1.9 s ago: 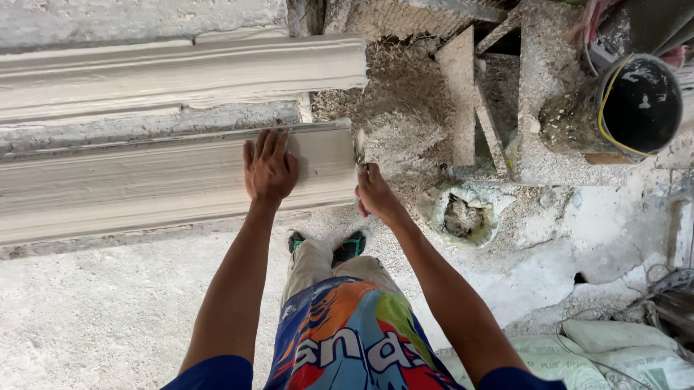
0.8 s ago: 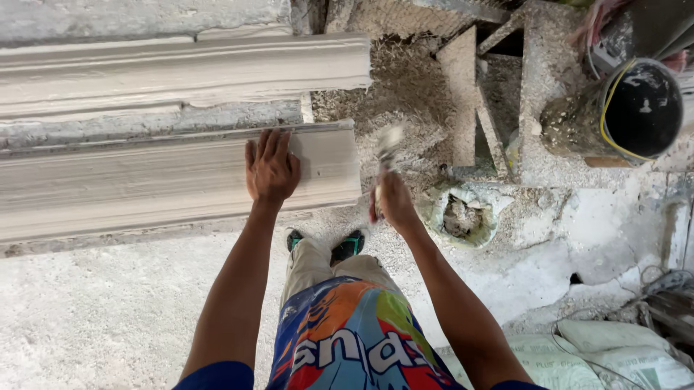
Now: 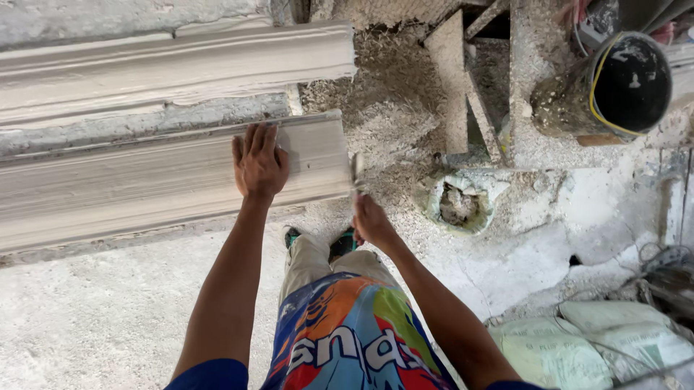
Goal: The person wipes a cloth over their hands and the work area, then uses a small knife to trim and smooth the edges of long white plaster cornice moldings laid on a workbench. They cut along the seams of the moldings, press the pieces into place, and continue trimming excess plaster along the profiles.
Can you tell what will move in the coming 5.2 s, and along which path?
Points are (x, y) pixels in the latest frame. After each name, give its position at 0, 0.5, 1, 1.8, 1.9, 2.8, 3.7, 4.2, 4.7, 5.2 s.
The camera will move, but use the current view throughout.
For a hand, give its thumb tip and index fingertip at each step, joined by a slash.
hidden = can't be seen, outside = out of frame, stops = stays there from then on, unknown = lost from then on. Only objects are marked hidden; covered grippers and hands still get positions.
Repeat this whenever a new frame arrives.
small putty knife: (358, 191) (373, 189) (365, 200) (420, 185) (409, 192) (83, 331) outside outside outside outside
left hand: (278, 144)/(273, 121) (279, 144)/(275, 121) (283, 142)/(277, 119) (299, 140)/(287, 115) (306, 145)/(296, 123) (96, 329)/(88, 325) outside outside outside outside
right hand: (356, 190)/(350, 200) (366, 190)/(355, 204) (367, 193)/(355, 205) (407, 184)/(405, 188) (394, 194)/(393, 199) (148, 296)/(154, 294) outside outside outside outside

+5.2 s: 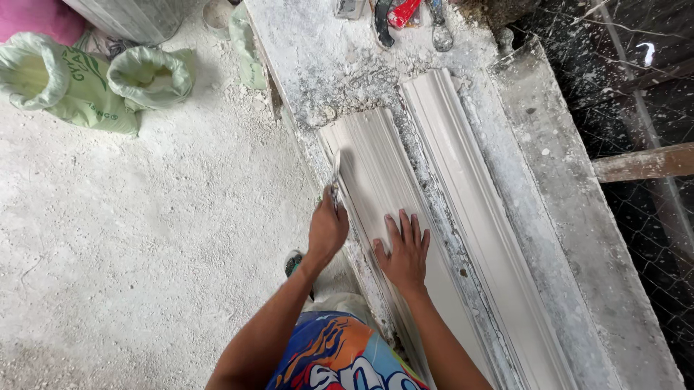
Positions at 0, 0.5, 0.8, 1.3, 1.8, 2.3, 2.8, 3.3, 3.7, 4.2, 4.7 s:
small putty knife: (335, 186) (326, 161) (319, 152) (308, 159) (305, 204) (309, 169) (311, 177) (338, 246) (363, 306) (399, 377) (392, 377)
left hand: (338, 199)/(324, 175) (335, 192)/(326, 175) (329, 174)/(317, 156) (313, 175)/(305, 162) (286, 207)/(303, 207) (286, 162)/(300, 171) (290, 174)/(305, 179) (314, 240)/(327, 245) (342, 306)/(352, 306) (383, 376)/(393, 375) (380, 379)/(391, 376)
right hand: (376, 238)/(388, 213) (375, 239)/(388, 213) (371, 236)/(384, 209) (357, 236)/(374, 205) (359, 250)/(376, 226) (347, 317)/(376, 318) (351, 298)/(382, 301) (345, 313)/(378, 318) (333, 333)/(354, 336) outside/(375, 389) outside

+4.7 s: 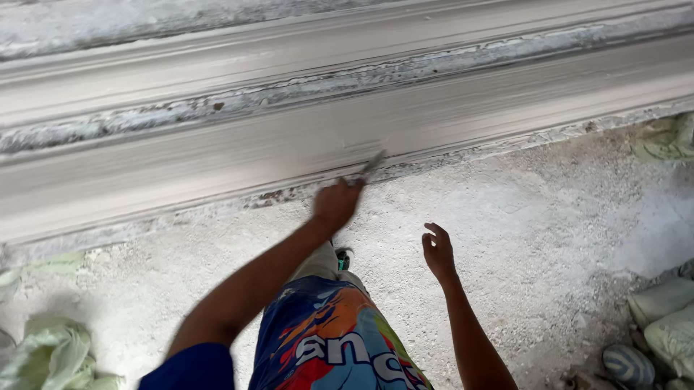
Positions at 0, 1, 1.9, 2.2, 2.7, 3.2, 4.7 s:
small putty knife: (362, 175) (479, 151) (530, 142) (515, 150) (525, 142) (552, 124) (634, 116)
left hand: (360, 189)/(363, 176) (478, 166)/(477, 158) (525, 155)/(530, 145) (508, 168)/(510, 159) (523, 153)/(527, 144) (552, 138)/(550, 130) (630, 131)/(632, 120)
right hand: (422, 228)/(426, 215) (493, 186)/(497, 173) (566, 144)/(569, 131) (590, 140)/(596, 126) (611, 137)/(617, 122) (642, 111)/(656, 88) (693, 114)/(692, 99)

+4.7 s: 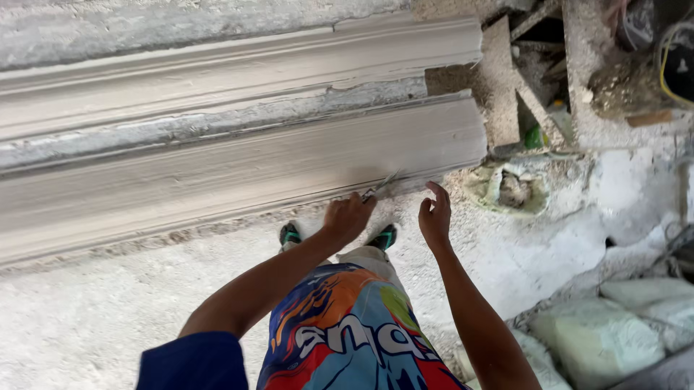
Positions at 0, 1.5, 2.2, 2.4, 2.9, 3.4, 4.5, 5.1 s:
small putty knife: (372, 192) (406, 179) (429, 175) (459, 178) (358, 227) (360, 219) (125, 340) outside
left hand: (365, 209)/(372, 195) (398, 198)/(403, 187) (428, 190)/(427, 186) (454, 193)/(457, 185) (365, 232)/(358, 227) (364, 220)/(369, 228) (118, 344)/(133, 333) outside
right hand: (427, 195)/(426, 177) (454, 170)/(464, 145) (453, 174)/(459, 151) (466, 172)/(474, 155) (446, 200)/(444, 213) (413, 219)/(404, 208) (127, 307)/(122, 306) (1, 331)/outside

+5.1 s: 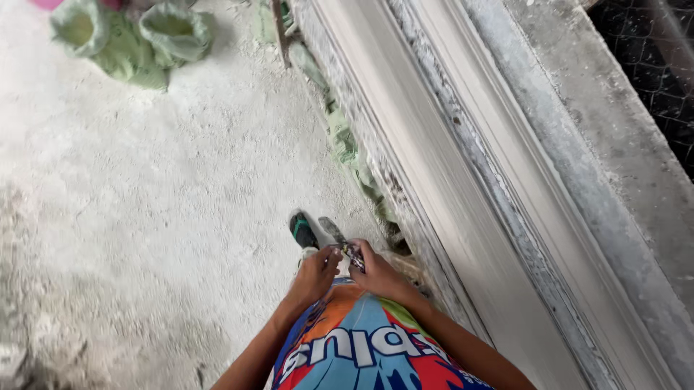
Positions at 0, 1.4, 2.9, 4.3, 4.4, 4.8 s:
small putty knife: (346, 248) (410, 101) (371, 89) (435, 195) (431, 181) (430, 169)
left hand: (338, 255)/(338, 257) (387, 103)/(389, 95) (361, 80)/(369, 81) (431, 186)/(432, 195) (422, 171)/(425, 178) (425, 169)/(433, 176)
right hand: (352, 269)/(351, 244) (411, 103)/(408, 92) (411, 218)/(432, 237) (402, 207)/(419, 234) (397, 200)/(414, 234) (459, 304)/(471, 327)

